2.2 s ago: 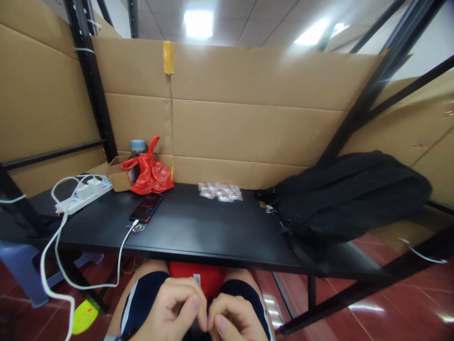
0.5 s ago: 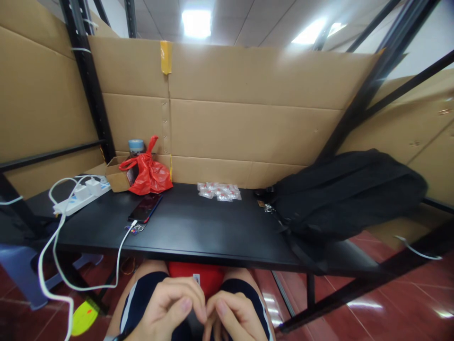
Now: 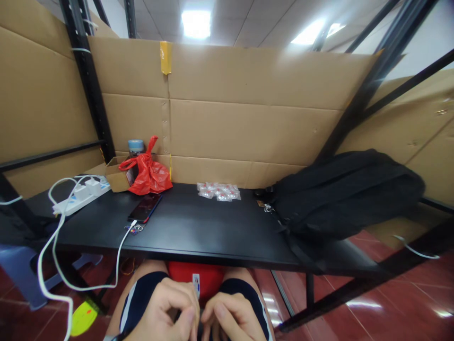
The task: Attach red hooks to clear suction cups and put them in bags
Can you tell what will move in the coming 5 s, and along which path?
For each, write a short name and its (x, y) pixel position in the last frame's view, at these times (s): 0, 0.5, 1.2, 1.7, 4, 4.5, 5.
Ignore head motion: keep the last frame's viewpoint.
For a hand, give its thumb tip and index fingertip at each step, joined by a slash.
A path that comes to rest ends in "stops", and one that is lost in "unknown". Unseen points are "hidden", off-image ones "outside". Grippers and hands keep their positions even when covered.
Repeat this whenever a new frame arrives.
left hand: (199, 305)/outside (194, 298)/outside (189, 293)/(207, 299) (194, 299)/(208, 300) unknown
right hand: (213, 306)/(197, 330) (218, 304)/outside (216, 296)/(206, 312) (211, 302)/(199, 294) unknown

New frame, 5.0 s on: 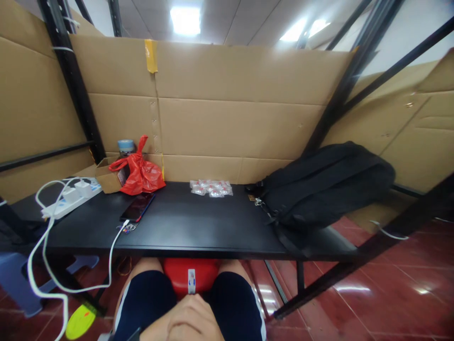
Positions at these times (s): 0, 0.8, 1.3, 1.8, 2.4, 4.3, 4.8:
left hand: (196, 310)/(192, 324) (194, 278)/(186, 297) (188, 273)/(189, 272) (183, 281)/(187, 276) (176, 274)/(182, 273) unknown
right hand: outside (187, 290)/(183, 290) (191, 281)/(190, 298) unknown

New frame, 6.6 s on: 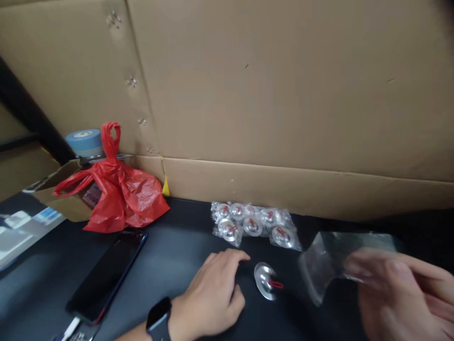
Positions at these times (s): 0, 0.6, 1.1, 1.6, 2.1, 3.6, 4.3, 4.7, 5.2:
clear suction cup with red hook: (267, 281) (267, 281) (267, 281) (265, 288) (249, 280) (236, 324) stops
clear suction cup with red hook: (228, 230) (228, 230) (228, 230) (228, 249) (229, 277) (227, 315) stops
clear suction cup with red hook: hidden hidden hidden hidden hidden hidden hidden (248, 228) (242, 248)
small clear plastic bag: (340, 260) (267, 280) (179, 202) (179, 202) (179, 202) (179, 202) hidden hidden hidden
small clear plastic bag: (228, 231) (228, 231) (228, 231) (227, 242) (234, 273) (227, 251) (178, 216) (175, 224) (175, 224)
small clear plastic bag: hidden hidden hidden hidden hidden hidden (249, 227) (246, 229) (242, 248)
left hand: (235, 290)/(249, 264) (246, 297)/(251, 293) (184, 227)/(185, 213) (228, 259)/(240, 246) (233, 267)/(237, 260) (217, 249)/(226, 248) (192, 223)/(190, 210) (185, 224)/(184, 215) (231, 252)/(232, 239)
right hand: (372, 260)/(366, 261) (280, 267)/(275, 255) (308, 270)/(299, 267) (290, 293)/(283, 297) (261, 296)/(255, 281) (248, 245)/(239, 239) (244, 244)/(241, 222) (252, 244)/(247, 230) (243, 279)/(250, 244)

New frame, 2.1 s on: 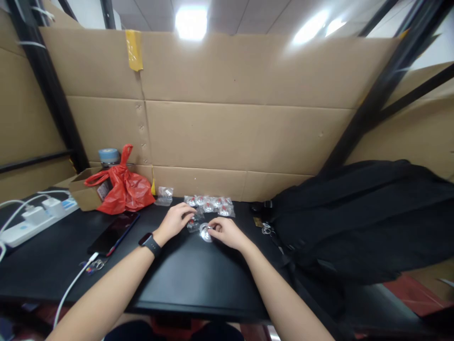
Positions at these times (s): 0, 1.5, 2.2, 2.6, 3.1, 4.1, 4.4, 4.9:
clear suction cup with red hook: (206, 232) (194, 242) stops
clear suction cup with red hook: hidden hidden hidden (208, 208) (200, 209) (206, 234) stops
small clear plastic bag: (195, 220) (189, 202) (165, 196) stops
small clear plastic bag: hidden hidden (208, 206) (206, 208) (198, 209) (198, 207) (198, 203) (183, 196)
left hand: (194, 214)/(197, 213) (186, 210)/(191, 210) (173, 206)/(172, 201) (169, 206)/(168, 202) (194, 209)/(195, 206) (194, 220)/(196, 200) (192, 220)/(200, 211) (184, 205)/(187, 203)
right hand: (209, 232)/(208, 228) (201, 204)/(199, 206) (205, 216)/(204, 205) (209, 214)/(207, 208) (198, 217)/(203, 206) (209, 199)/(208, 199) stops

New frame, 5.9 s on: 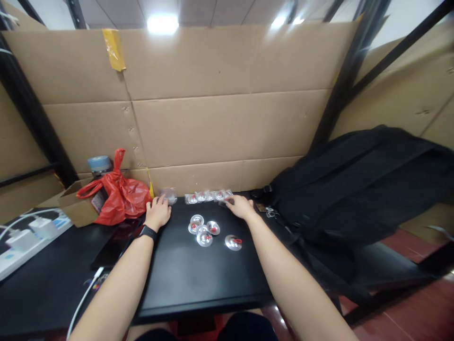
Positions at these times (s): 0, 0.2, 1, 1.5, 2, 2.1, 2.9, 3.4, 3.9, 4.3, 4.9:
clear suction cup with red hook: (227, 199) (223, 199) (214, 217) (213, 217) (219, 217) stops
small clear plastic bag: (226, 198) (222, 197) (212, 212) (212, 211) (216, 205) (216, 207) (215, 204) (215, 205) (214, 209) (213, 210) (193, 199)
left hand: (170, 207)/(170, 200) (171, 207)/(172, 201) (173, 208)/(173, 199) (174, 208)/(173, 201) (173, 208)/(175, 199) (174, 208)/(177, 199) (175, 207)/(177, 198) (176, 207)/(175, 195) (177, 211)/(176, 195) (181, 213)/(186, 196) (192, 209)/(196, 207)
right hand: (228, 203)/(226, 201) (223, 194)/(222, 197) (210, 199)/(222, 210) (211, 194)/(211, 204) (218, 188)/(216, 196) (219, 188)/(217, 196) (218, 188)/(218, 198) (218, 189)/(217, 198) (213, 193)/(214, 199) (210, 196)/(211, 199) (207, 196)/(206, 197)

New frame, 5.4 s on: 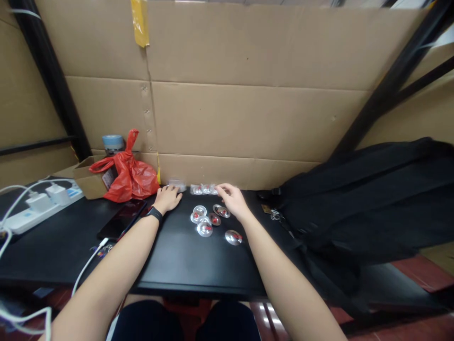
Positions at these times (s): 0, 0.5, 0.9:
right hand: (216, 188)/(215, 191) (220, 195)/(215, 195) (232, 200)/(227, 190)

